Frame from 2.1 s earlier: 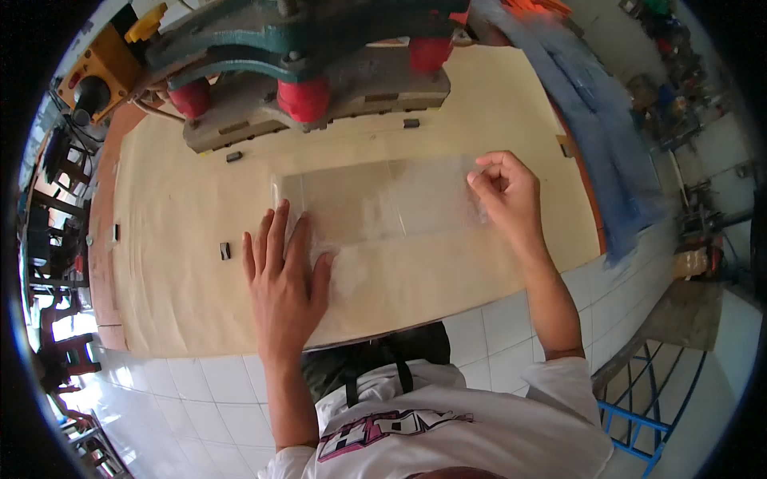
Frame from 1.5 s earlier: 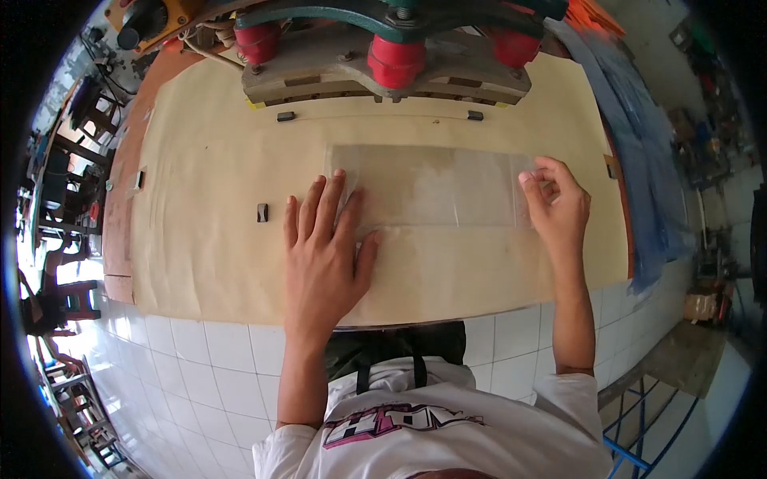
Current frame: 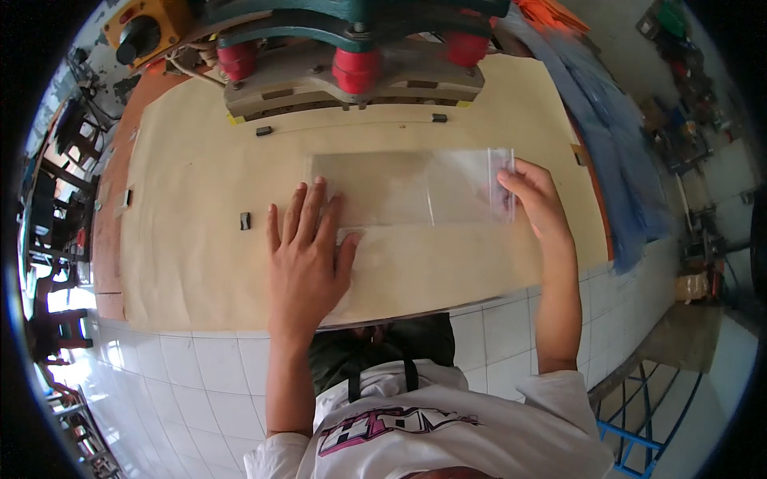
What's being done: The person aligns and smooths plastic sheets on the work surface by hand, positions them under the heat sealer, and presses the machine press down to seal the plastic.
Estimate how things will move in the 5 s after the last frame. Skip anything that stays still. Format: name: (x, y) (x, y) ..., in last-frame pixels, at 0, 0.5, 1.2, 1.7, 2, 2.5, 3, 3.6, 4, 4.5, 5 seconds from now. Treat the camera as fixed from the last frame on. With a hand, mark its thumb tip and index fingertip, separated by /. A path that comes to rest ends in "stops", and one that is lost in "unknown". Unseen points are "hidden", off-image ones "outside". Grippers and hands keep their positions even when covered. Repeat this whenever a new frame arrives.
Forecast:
clear plastic sheet: (416, 218) (416, 221) (417, 219) (420, 236) (421, 253) (415, 247) (424, 233) stops
left hand: (349, 235)/(336, 199) (348, 236)/(337, 197) (349, 237)/(336, 192) (331, 242)/(282, 175) (341, 259)/(337, 197) (348, 248)/(297, 170) (342, 271)/(344, 209) (340, 261)/(345, 221) (336, 273)/(339, 224) (352, 275)/(344, 221) (349, 267)/(342, 220)
right hand: (500, 176)/(490, 173) (490, 185)/(484, 178) (500, 177)/(486, 177) (532, 216)/(513, 206) (534, 230)/(516, 219) (521, 216)/(510, 212) (533, 215)/(521, 208) stops

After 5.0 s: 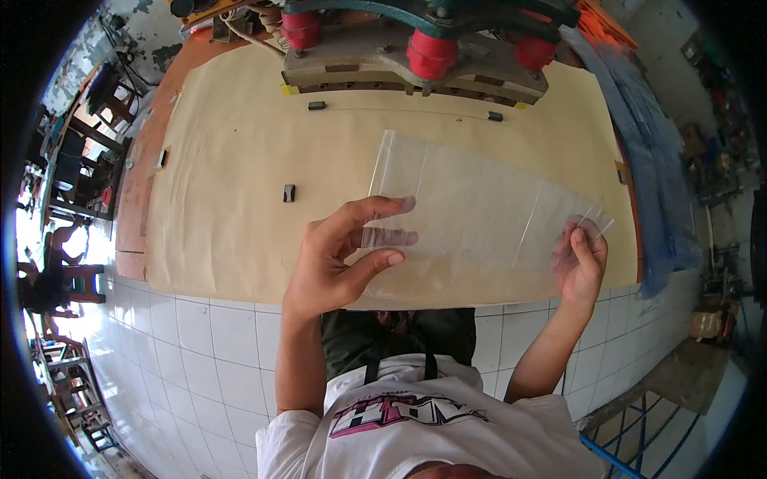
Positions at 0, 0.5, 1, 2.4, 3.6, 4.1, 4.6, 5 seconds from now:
clear plastic sheet: (473, 228) (471, 232) (460, 240) (453, 248) (480, 272) (538, 298) (660, 252) (699, 141)
left hand: (398, 253)/(399, 204) (380, 228)/(387, 207) (364, 232)/(371, 219) (353, 198)/(367, 218) (344, 221)/(355, 220) (409, 268)/(411, 257) (504, 315)/(526, 251) (490, 307)/(519, 255)
right hand: (578, 229)/(568, 219) (576, 231)/(565, 220) (567, 235)/(555, 227) (564, 241)/(550, 231) (573, 254)/(568, 228) (624, 288)/(617, 278) (733, 273)/(726, 264) unknown

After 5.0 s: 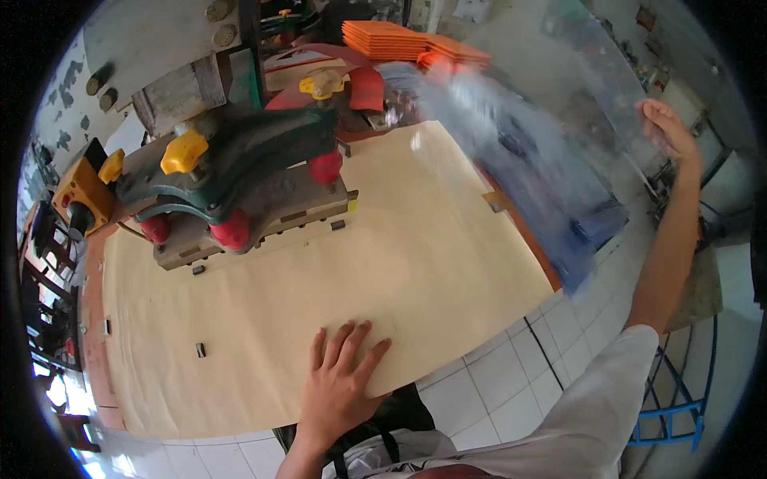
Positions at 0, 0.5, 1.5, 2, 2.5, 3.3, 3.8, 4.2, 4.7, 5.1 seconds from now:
clear plastic sheet: (557, 120) (524, 88) hidden hidden hidden hidden hidden hidden hidden hidden
left hand: (387, 393)/(387, 345) (387, 388)/(385, 336) (410, 417)/(412, 363) outside unknown
right hand: (644, 110)/(632, 116) (550, 93)/(549, 91) (477, 128)/(476, 129) (446, 171)/(457, 175) (453, 184)/(457, 185) (440, 176)/(447, 178) (442, 184)/(449, 183) (365, 244)/(377, 244) (221, 320)/(219, 271) (215, 345)/(207, 326)

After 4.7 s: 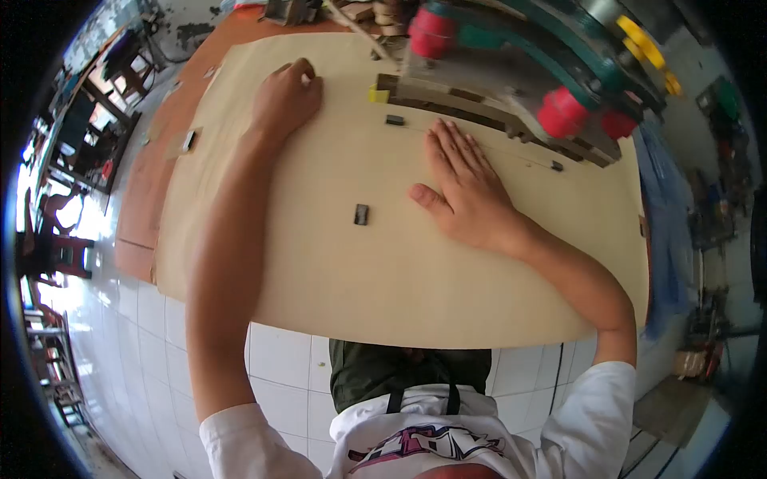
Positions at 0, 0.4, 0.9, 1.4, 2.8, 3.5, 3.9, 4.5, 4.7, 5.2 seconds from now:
left hand: (317, 80)/(310, 77) (315, 83)/(310, 78) (316, 85)/(312, 79) (367, 110)/(365, 99) (341, 87)/(335, 64) (349, 94)/(336, 72) (349, 93)/(335, 72) (348, 93)/(336, 71) (343, 92)/(335, 71) (332, 89)/(324, 70)
right hand: (414, 193)/(432, 136) (414, 221)/(407, 192) (416, 251)/(398, 220) (421, 217)/(407, 199) (423, 214)/(408, 187) (512, 222)/(518, 178) (597, 219)/(604, 194) (640, 252)/(637, 242) (690, 277)/(693, 275) (674, 297)/(681, 280)

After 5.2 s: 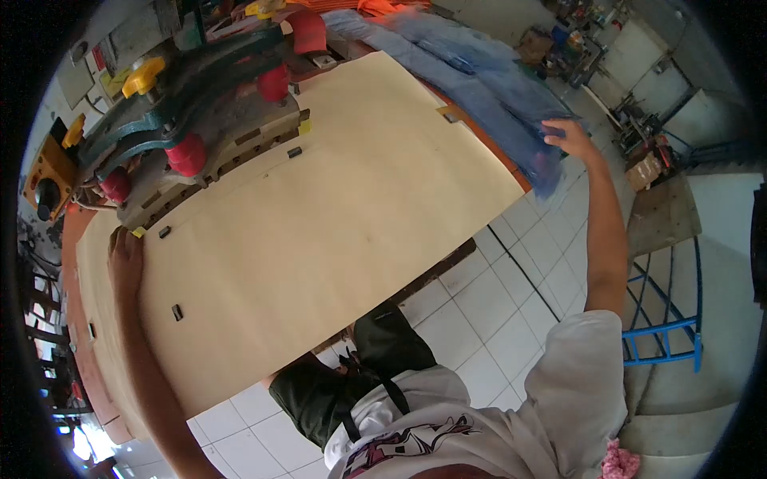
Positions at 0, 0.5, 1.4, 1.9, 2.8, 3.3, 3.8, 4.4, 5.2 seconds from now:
clear plastic sheet: (509, 86) (510, 85) (516, 69) (513, 72) (502, 74) (490, 71) (490, 72) (495, 71) (500, 76)
right hand: (545, 141)/(542, 121) (556, 135)/(551, 126) (569, 73)/(565, 72) (563, 83)/(563, 84) (544, 105)/(536, 93) (533, 102)/(526, 101) (538, 98)/(534, 98) (549, 100)/(546, 101) (561, 113)/(562, 110)

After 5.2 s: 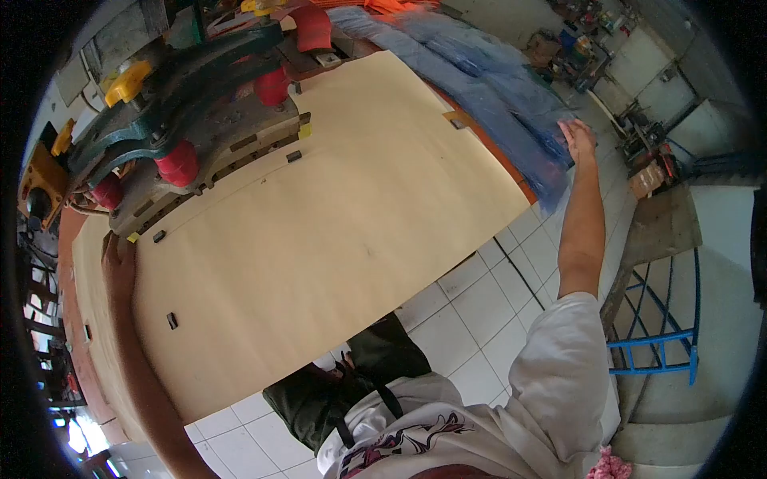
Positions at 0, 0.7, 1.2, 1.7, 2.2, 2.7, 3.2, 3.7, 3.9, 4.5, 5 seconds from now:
right hand: (570, 122)/(571, 119) (566, 127)/(570, 121) (555, 105)/(553, 109) (563, 107)/(556, 101) (570, 116)/(565, 111) (567, 103)/(565, 112) (583, 115)/(579, 117) (598, 121)/(581, 114) (592, 114)/(578, 113) (561, 114)/(558, 110) (557, 118)/(547, 112)

